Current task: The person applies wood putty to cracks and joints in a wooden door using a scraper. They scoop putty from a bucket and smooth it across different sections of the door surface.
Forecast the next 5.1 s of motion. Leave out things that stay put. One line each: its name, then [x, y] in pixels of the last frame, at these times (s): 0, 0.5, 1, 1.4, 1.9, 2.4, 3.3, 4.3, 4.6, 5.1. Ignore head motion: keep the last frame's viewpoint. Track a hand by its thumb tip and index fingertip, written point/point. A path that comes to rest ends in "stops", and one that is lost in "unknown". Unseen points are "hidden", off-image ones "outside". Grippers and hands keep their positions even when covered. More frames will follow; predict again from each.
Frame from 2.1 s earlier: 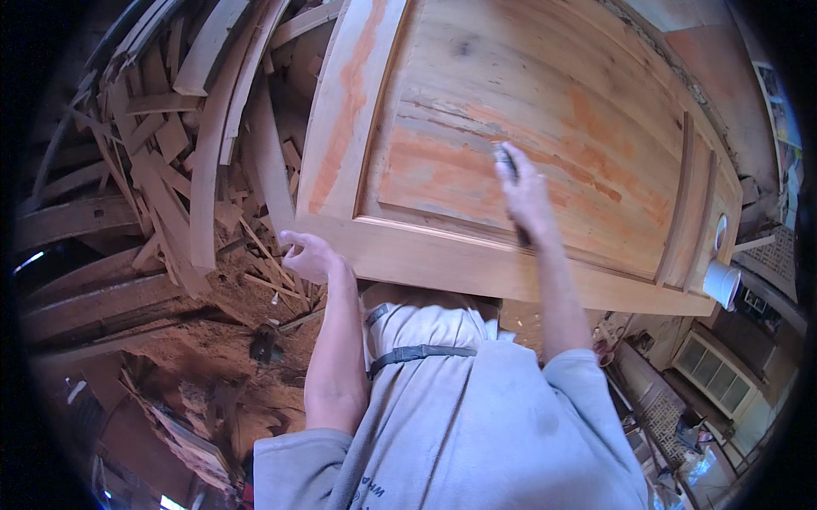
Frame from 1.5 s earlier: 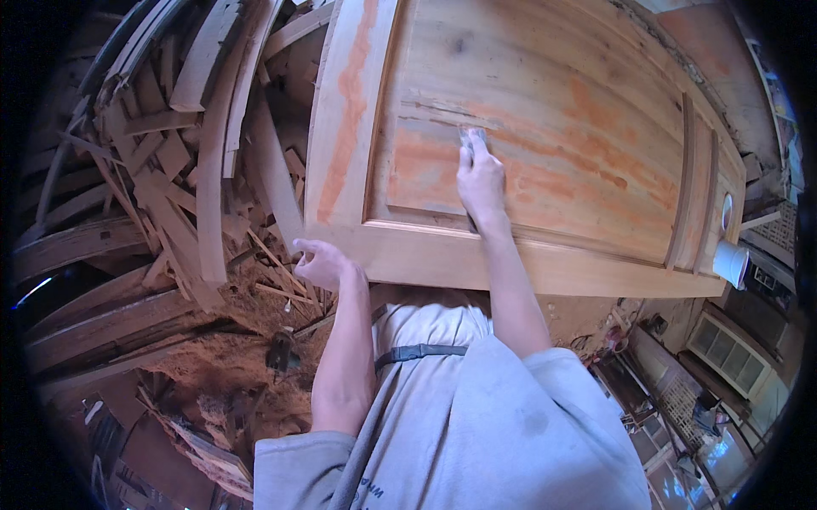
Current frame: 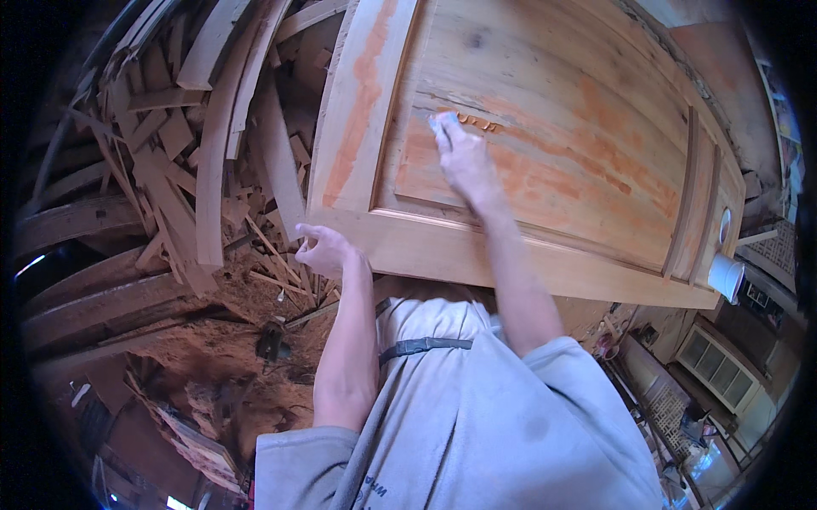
metal putty scraper with dark handle: [447, 131] [498, 129] [458, 141] [424, 128] [440, 138] [431, 102] [428, 115] [444, 128] [452, 121] [458, 129]
right hand: [442, 134]/[446, 121] [494, 132]/[488, 126] [451, 140]/[458, 120] [417, 125]/[427, 101] [430, 140]/[436, 125] [433, 105]/[431, 96] [423, 111]/[435, 92] [438, 121]/[444, 105] [444, 122]/[454, 109] [455, 125]/[463, 111]

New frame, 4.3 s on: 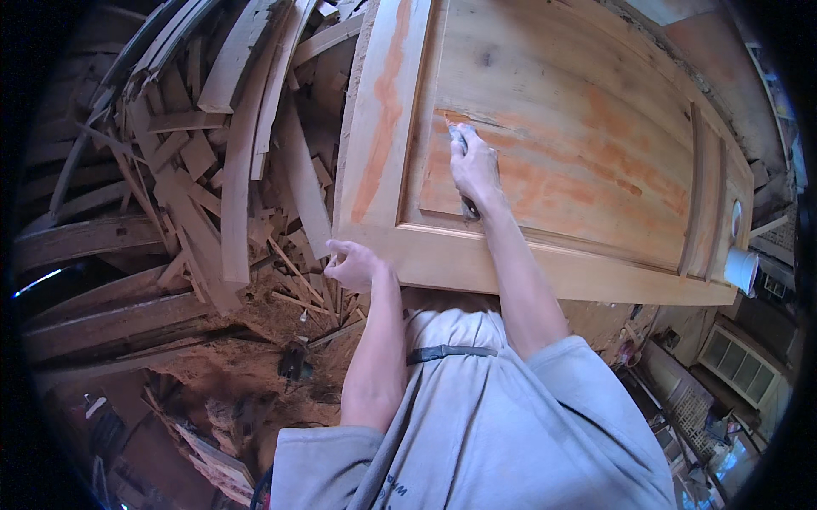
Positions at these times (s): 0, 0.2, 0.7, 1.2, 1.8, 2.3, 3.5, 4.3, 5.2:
metal putty scraper with dark handle: [462, 143] [469, 136] [475, 143] [495, 138] [498, 132] [455, 111] [598, 283] [613, 242] [621, 243]
left hand: [328, 241]/[341, 256] [326, 240]/[339, 253] [326, 241]/[341, 256] [325, 240]/[339, 254] [326, 240]/[338, 256] [328, 240]/[340, 257] [324, 237]/[338, 251] [312, 236]/[325, 252] [313, 238]/[322, 258]
right hand: [456, 136]/[461, 121] [462, 137]/[470, 124] [473, 139]/[479, 125] [489, 138]/[494, 124] [485, 127]/[485, 113] [460, 114]/[447, 107] [614, 269]/[602, 269] [614, 246]/[623, 231] [617, 249]/[614, 232]

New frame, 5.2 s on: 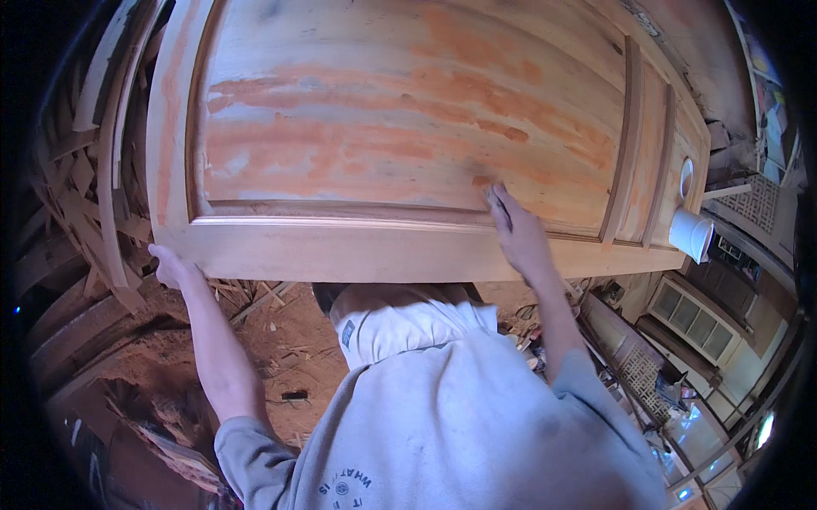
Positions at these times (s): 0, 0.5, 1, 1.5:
metal putty scraper with dark handle: [499, 207] [479, 199] [529, 209] [530, 211]
right hand: [491, 215]/[489, 192] [484, 204]/[483, 183] [515, 214]/[517, 192] [521, 213]/[525, 187]

